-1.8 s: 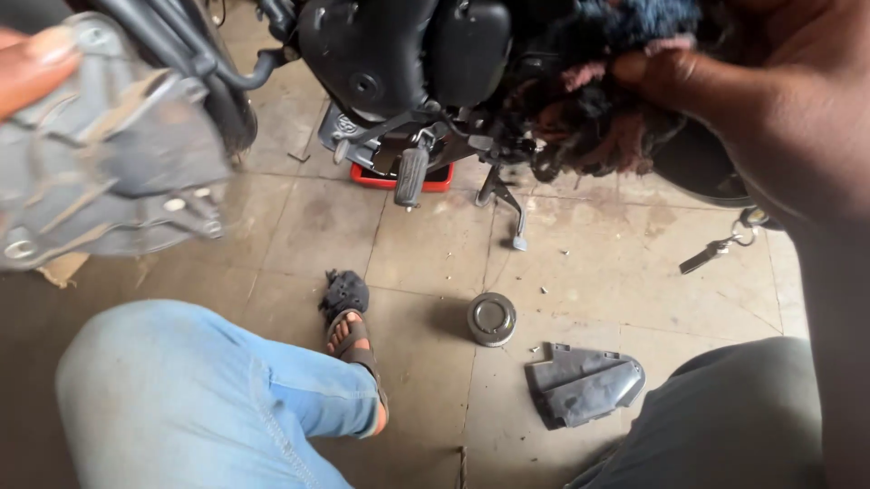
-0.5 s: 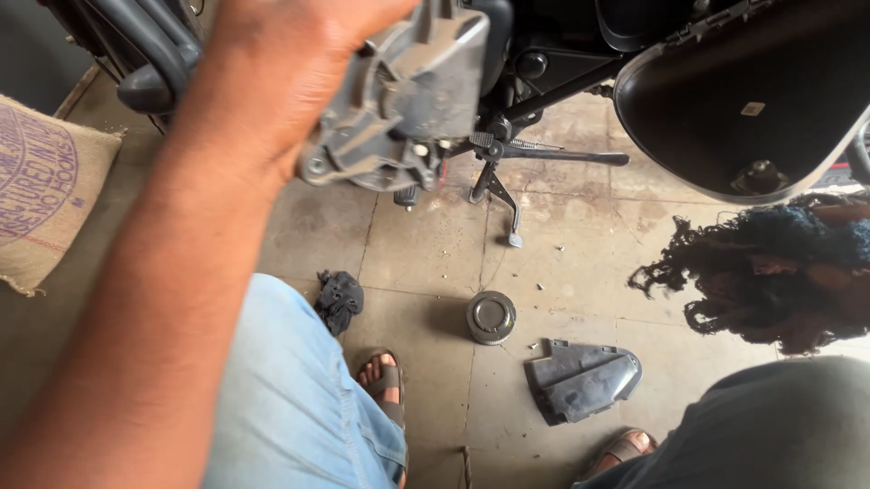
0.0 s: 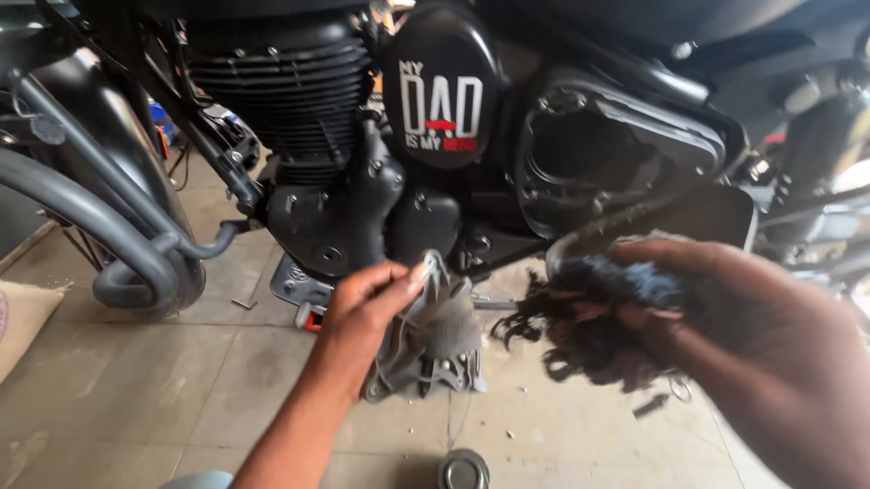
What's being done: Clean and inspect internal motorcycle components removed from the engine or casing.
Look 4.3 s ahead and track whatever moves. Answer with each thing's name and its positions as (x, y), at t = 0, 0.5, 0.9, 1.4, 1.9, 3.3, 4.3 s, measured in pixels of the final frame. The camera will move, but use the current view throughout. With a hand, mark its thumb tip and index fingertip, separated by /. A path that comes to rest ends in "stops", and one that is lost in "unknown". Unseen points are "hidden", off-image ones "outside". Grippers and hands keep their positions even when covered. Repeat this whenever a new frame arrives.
gray ribbed plastic air filter cover: (428, 333) (402, 319) (401, 311) (379, 307) (385, 312) (429, 349) (434, 317)
dark frayed rag with blue and pink threads: (598, 319) (447, 360) (489, 317) (472, 320) (486, 328) (476, 306) (419, 450)
left hand: (425, 273)/(428, 293) (397, 267)/(403, 285) (404, 268)/(406, 286) (363, 253)/(370, 269) (365, 259)/(377, 268) (439, 296)/(433, 313) (410, 274)/(420, 302)
right hand: (640, 322)/(623, 258) (457, 393)/(440, 361) (496, 353)/(492, 303) (498, 348)/(489, 311) (500, 326)/(493, 315) (484, 345)/(481, 319) (431, 434)/(436, 433)

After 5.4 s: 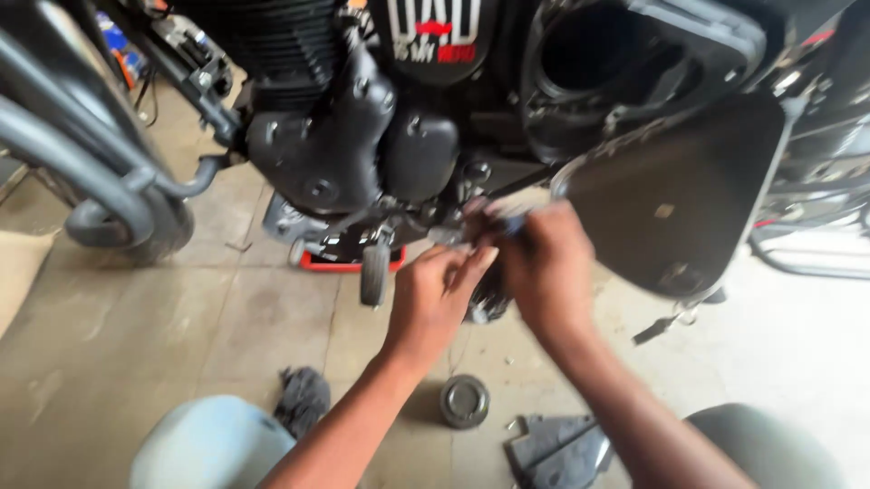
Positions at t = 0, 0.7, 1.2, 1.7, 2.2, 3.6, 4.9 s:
gray ribbed plastic air filter cover: (484, 288) (470, 280) (468, 290) (420, 251) (422, 265) (434, 271) (411, 251)
dark frayed rag with blue and pink threads: (498, 231) (507, 231) (511, 217) (420, 297) (415, 324) (474, 239) (414, 345)
left hand: (487, 258)/(469, 278) (477, 252)/(463, 253) (482, 260)/(481, 259) (406, 244)/(423, 235) (413, 225)/(418, 241) (431, 238)/(442, 236) (410, 220)/(433, 228)
right hand: (505, 239)/(507, 223) (493, 223)/(501, 209) (503, 204)/(503, 185) (440, 326)/(419, 287) (422, 352)/(405, 329) (459, 260)/(457, 245) (426, 353)/(413, 339)

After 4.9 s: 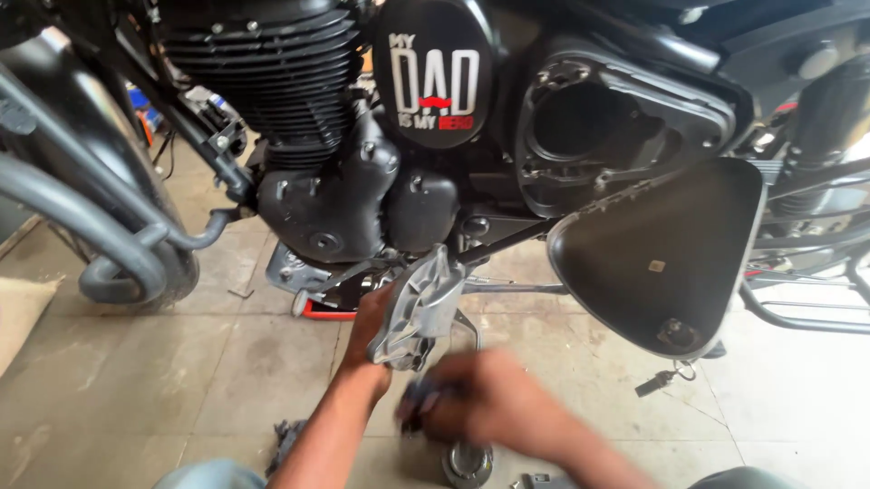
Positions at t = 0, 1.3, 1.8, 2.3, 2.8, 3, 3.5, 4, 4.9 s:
gray ribbed plastic air filter cover: (416, 310) (404, 339) (404, 342) (405, 346) (402, 345) (398, 345) (413, 318) (433, 316) (440, 316)
dark frayed rag with blue and pink threads: (421, 405) (452, 318) (468, 313) (478, 292) (463, 297) (500, 295) (441, 308) (446, 377) (459, 386)
left hand: (415, 281)/(436, 287) (410, 300)/(428, 325) (418, 312)/(430, 321) (409, 307)/(429, 327) (401, 306)/(419, 314) (408, 303)/(424, 312) (407, 288)/(427, 298) (430, 289)/(429, 305) (423, 286)/(420, 283)
right hand: (433, 413)/(420, 399) (459, 361)/(445, 324) (470, 350)/(468, 313) (499, 326)/(477, 305) (477, 331)/(462, 310) (502, 301)/(501, 285) (433, 345)/(432, 316) (456, 326)/(443, 337) (454, 348)/(448, 366)

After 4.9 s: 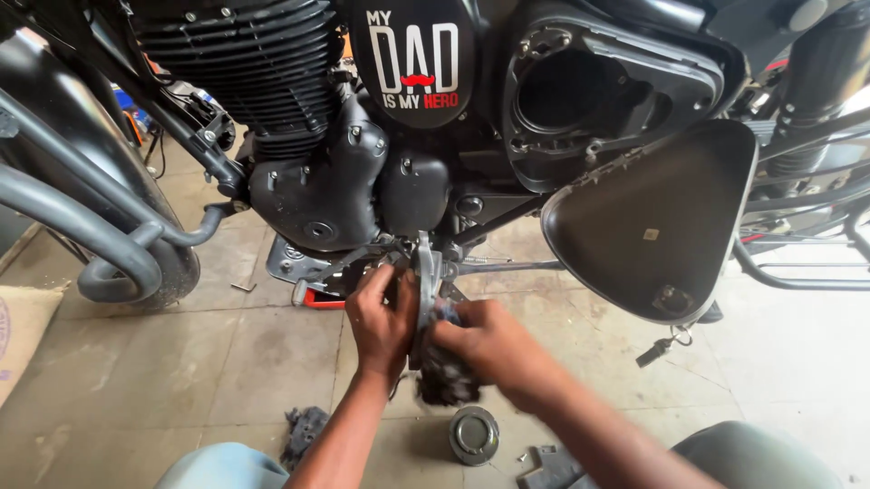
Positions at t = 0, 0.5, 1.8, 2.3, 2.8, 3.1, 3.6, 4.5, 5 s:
gray ribbed plastic air filter cover: (426, 296) (421, 254) (405, 282) (386, 276) (405, 284) (401, 289) (399, 292) (387, 282) (405, 284)
dark frayed rag with blue and pink threads: (446, 364) (411, 285) (426, 387) (411, 312) (412, 332) (419, 332) (481, 318) (479, 352) (427, 328)
left hand: (406, 268)/(404, 265) (402, 260)/(410, 276) (382, 267)/(391, 292) (399, 265)/(407, 259) (390, 262)/(409, 273) (397, 265)/(413, 266) (394, 269)/(406, 288) (378, 263)/(390, 283) (382, 262)/(405, 274)
right hand: (439, 326)/(435, 345) (403, 317)/(394, 286) (424, 342)/(402, 354) (423, 355)/(413, 318) (417, 381)/(399, 350) (429, 361)/(414, 330) (478, 332)/(476, 316) (467, 341)/(444, 332) (411, 359)/(421, 317)

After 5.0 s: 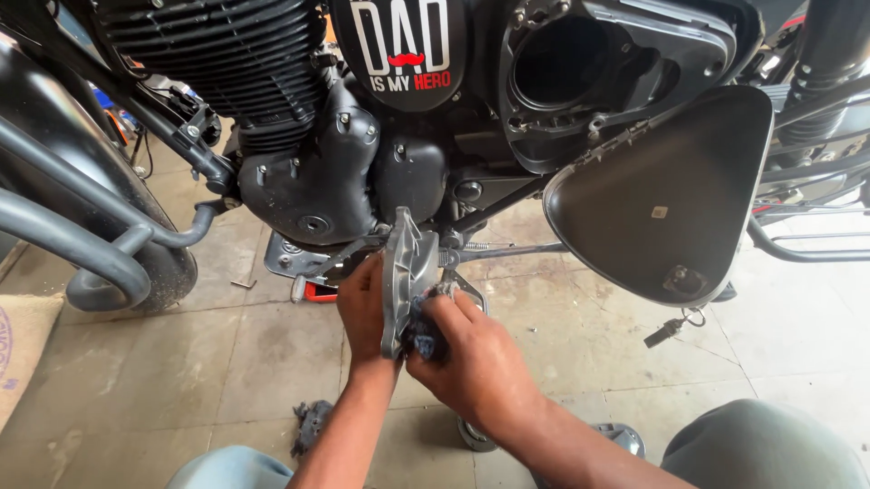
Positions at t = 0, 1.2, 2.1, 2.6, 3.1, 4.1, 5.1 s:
gray ribbed plastic air filter cover: (406, 278) (373, 267) (355, 275) (358, 290) (352, 276) (348, 285) (365, 284)
dark frayed rag with blue and pink threads: (430, 323) (407, 309) (473, 374) (417, 351) (409, 302) (438, 289) (433, 314)
left hand: (382, 256)/(407, 268) (356, 264)/(371, 265) (332, 251)/(335, 230) (376, 234)/(383, 229) (326, 248)/(353, 238) (327, 247)/(353, 241) (386, 245)/(396, 229)
right hand: (415, 355)/(424, 312) (408, 361)/(408, 313) (453, 364)/(453, 354) (410, 361)/(422, 342) (416, 362)/(396, 329) (456, 310)/(450, 281) (412, 343)/(411, 318)

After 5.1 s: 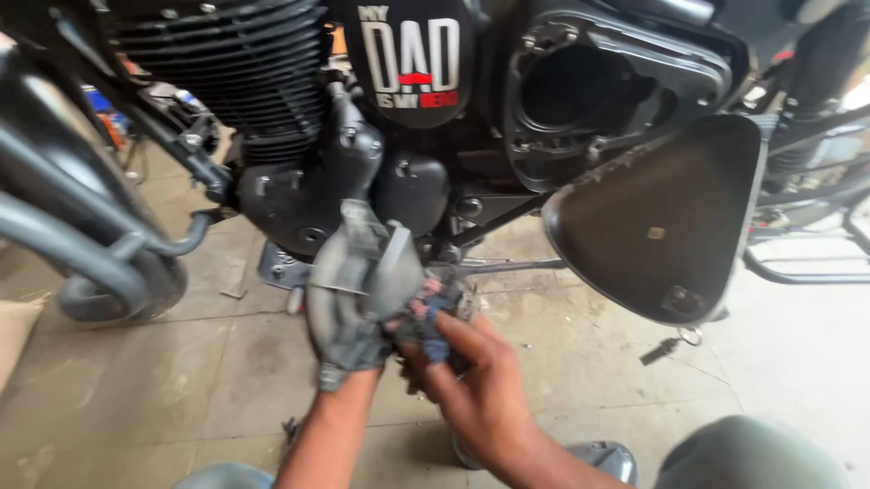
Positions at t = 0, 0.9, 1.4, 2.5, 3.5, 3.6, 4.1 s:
gray ribbed plastic air filter cover: (362, 292) (400, 313) (419, 336) (377, 302) (349, 290) stops
dark frayed rag with blue and pink threads: (432, 323) (436, 327) (457, 251) (510, 294) (508, 295) (472, 290) (421, 336)
left hand: (383, 253)/(393, 236) (389, 276)/(410, 294) (415, 294)/(430, 299) (381, 263)/(379, 241) (335, 240)/(352, 231) (345, 239)/(363, 234) (343, 250)/(356, 237)
right hand: (411, 354)/(410, 328) (447, 355)/(437, 312) (482, 284)/(475, 245) (507, 281)/(484, 277) (503, 323)/(505, 305) (480, 327)/(479, 298) (416, 372)/(424, 334)

